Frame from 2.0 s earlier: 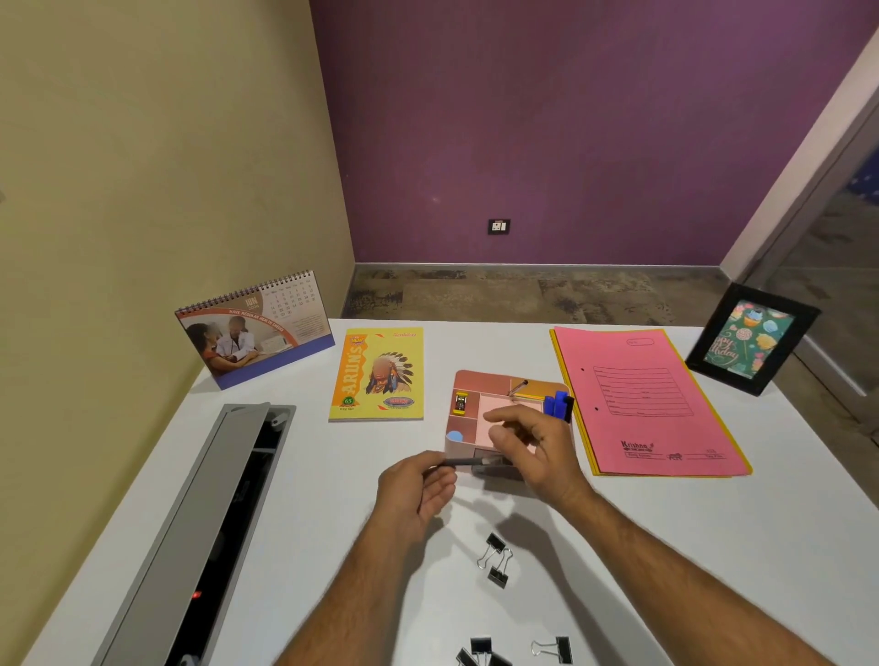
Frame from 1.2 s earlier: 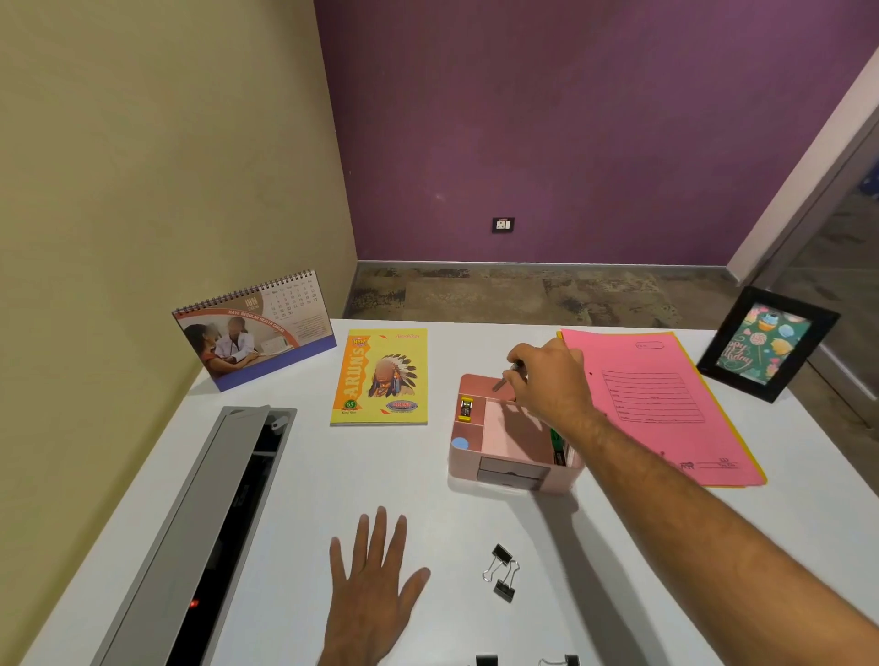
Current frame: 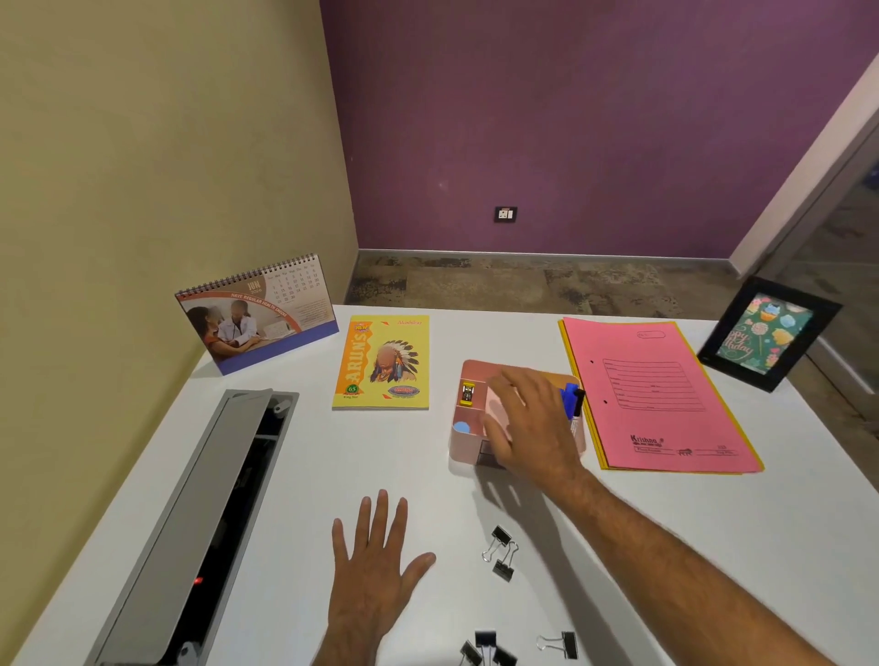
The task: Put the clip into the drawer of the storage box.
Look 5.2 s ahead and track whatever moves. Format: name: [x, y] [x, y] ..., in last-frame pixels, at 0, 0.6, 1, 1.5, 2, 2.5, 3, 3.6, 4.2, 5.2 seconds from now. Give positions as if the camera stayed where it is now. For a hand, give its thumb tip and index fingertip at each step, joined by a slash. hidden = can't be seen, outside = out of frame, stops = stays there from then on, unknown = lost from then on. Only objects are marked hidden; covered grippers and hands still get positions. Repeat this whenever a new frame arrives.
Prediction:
yellow pen: hidden hidden outside outside outside [474, 523] [486, 359] [485, 371] [499, 379] [499, 379]
clear plastic drawer: [494, 453] [494, 453] [494, 453] [494, 453] [494, 453] [494, 453] [494, 453] [494, 453] [494, 453] [513, 460]
left hand: [424, 554]/[396, 515] [404, 631]/[377, 583] [397, 657]/[370, 603] [398, 655]/[370, 601] [388, 601]/[388, 575] [465, 509]/[462, 507] [472, 352]/[472, 346] [480, 369]/[473, 366] [465, 422]/[455, 407] [461, 434]/[460, 417]
right hand: [491, 417]/[496, 385] [463, 579]/[465, 549] outside outside outside [483, 537]/[489, 524] [571, 525]/[593, 518] [569, 528]/[591, 515] [521, 487]/[529, 487] [506, 457]/[495, 466]

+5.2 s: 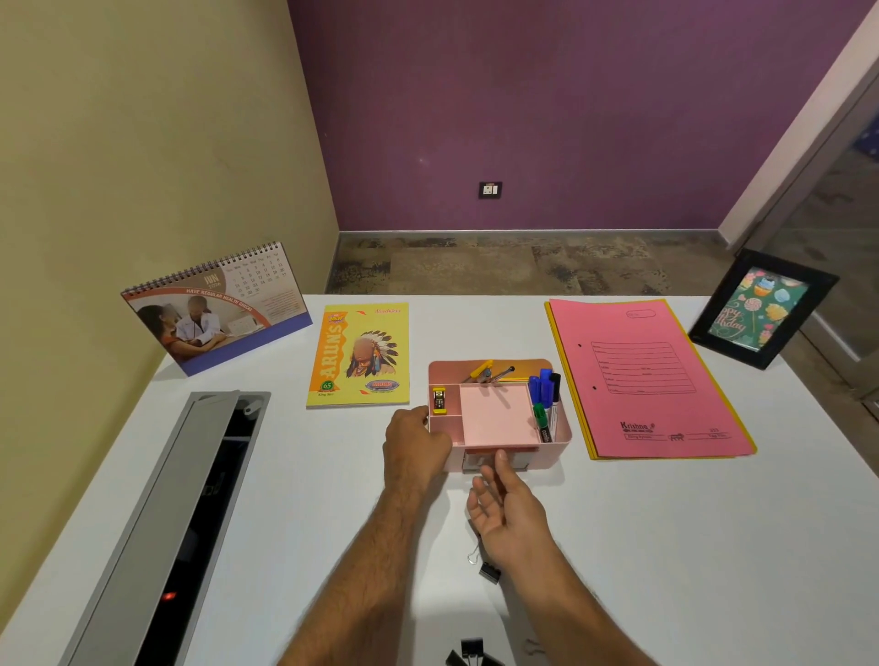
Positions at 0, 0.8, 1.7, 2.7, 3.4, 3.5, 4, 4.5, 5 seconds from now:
clear plastic drawer: [497, 459] [498, 477] [505, 483] stops
black binder clip: [486, 537] [486, 537] [498, 542] [497, 462] [508, 476] [510, 479] [522, 495] stops
black binder clip: [490, 571] [490, 571] [490, 571] [492, 577] [529, 516] [520, 505] [487, 449] [505, 469] [493, 473]
black binder clip: [472, 648] [472, 648] [472, 648] [472, 648] [472, 648] [472, 648] [472, 648] [473, 632] [495, 578]
left hand: [442, 432]/[441, 413] [432, 418]/[418, 408] [483, 564]/[473, 528] [488, 453]/[495, 442] [510, 511]/[529, 479] [528, 520]/[537, 485] [495, 456]/[498, 429] [492, 476]/[511, 449] [476, 460]/[485, 440]
right hand: [491, 454]/[479, 464] [506, 494]/[499, 505] [497, 535]/[501, 537] [497, 588]/[490, 572] [517, 498]/[522, 499] [517, 491]/[520, 490] [482, 595]/[473, 564] [479, 631]/[476, 633] [499, 575]/[499, 572]

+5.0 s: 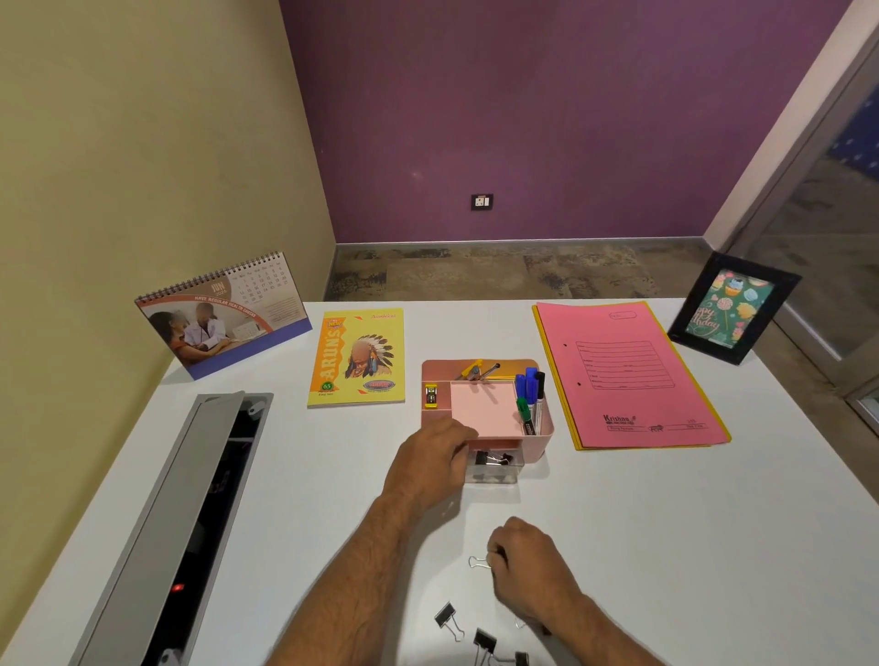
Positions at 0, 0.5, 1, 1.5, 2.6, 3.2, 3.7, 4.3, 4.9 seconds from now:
black binder clip: [486, 560] [491, 505] [478, 441] [482, 454] hidden hidden hidden hidden hidden
black binder clip: [445, 617] [445, 617] [445, 617] [456, 546] [466, 499] [460, 448] [481, 451] hidden hidden
black binder clip: [485, 641] [485, 641] [485, 641] [485, 641] [485, 641] [489, 595] [493, 559] [498, 544] [482, 450]
left hand: [466, 447]/[474, 429] [493, 483]/[488, 477] [471, 436]/[475, 433] [477, 442]/[479, 434] [473, 471]/[469, 471] [472, 451]/[472, 437] [474, 450]/[488, 435] [483, 470]/[485, 455] [486, 437]/[485, 430]
right hand: [489, 555]/[490, 553] [488, 521]/[494, 511] [480, 645]/[449, 598] [475, 656]/[453, 600] [469, 516]/[476, 504] [475, 566]/[480, 533] [490, 573]/[477, 559] [502, 553]/[496, 549] [492, 596]/[496, 553]

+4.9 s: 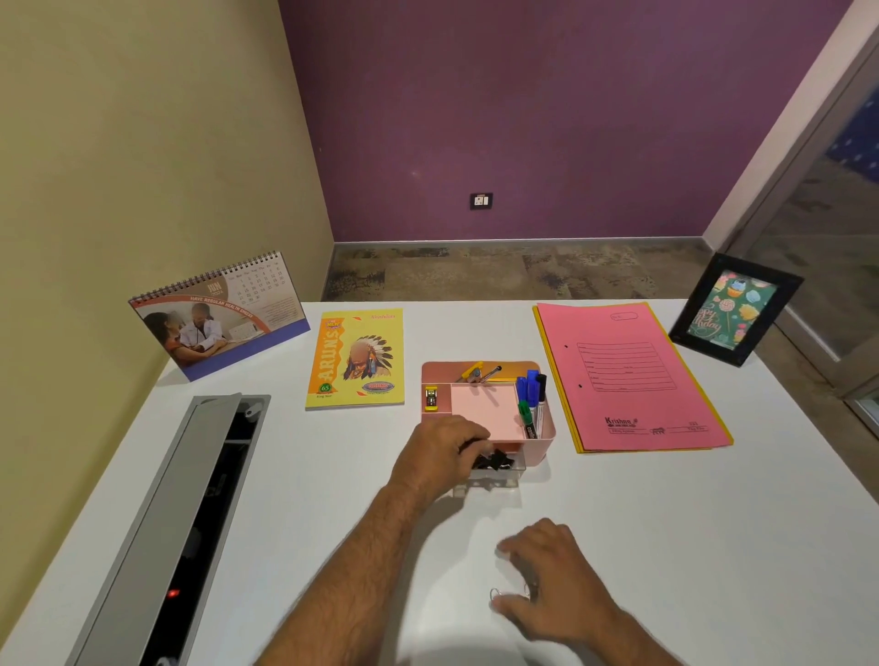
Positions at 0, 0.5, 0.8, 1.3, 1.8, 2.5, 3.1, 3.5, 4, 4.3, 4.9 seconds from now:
clear plastic drawer: [493, 470] [493, 470] [493, 470] [493, 470] [493, 470] [493, 470] [493, 470] [493, 470] [503, 465] [503, 456] [492, 447]
black binder clip: [511, 601] [514, 593] [517, 515] [496, 448] [490, 456] hidden hidden hidden hidden hidden hidden
black binder clip: [548, 595] [548, 595] [548, 595] [548, 595] [553, 595] [525, 487] [508, 458] [506, 460] hidden hidden hidden
left hand: [488, 441]/[486, 434] [489, 445]/[483, 440] [513, 482]/[499, 477] [487, 444]/[488, 438] [477, 452]/[479, 446] [511, 476]/[514, 476] [494, 444]/[494, 441] [475, 475]/[492, 466] [504, 474]/[495, 432] [492, 450]/[490, 423] [493, 425]/[476, 410]
right hand: [494, 604]/[498, 559] [508, 619]/[503, 592] [504, 532]/[515, 518] [502, 565]/[511, 515] [550, 619]/[529, 588] [526, 503]/[535, 499] [525, 497]/[538, 483] [528, 557]/[545, 528] [524, 559]/[545, 524] [524, 560]/[544, 525] [536, 534]/[544, 516]

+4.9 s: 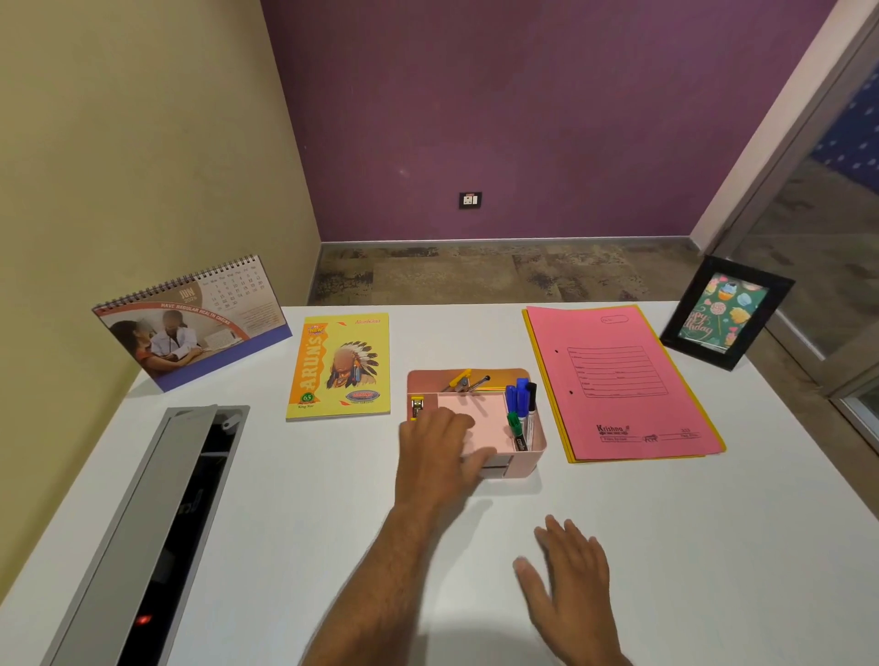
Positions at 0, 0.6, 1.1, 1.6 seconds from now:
pink storage box: [475, 423] [473, 424] [473, 383] [470, 343]
left hand: [481, 439]/[464, 423] [411, 439]/[410, 416] [410, 398]/[414, 377] [414, 352]/[422, 336]
right hand: [526, 552]/[535, 531] [536, 436]/[531, 421] [537, 397]/[530, 380] [524, 349]/[521, 338]

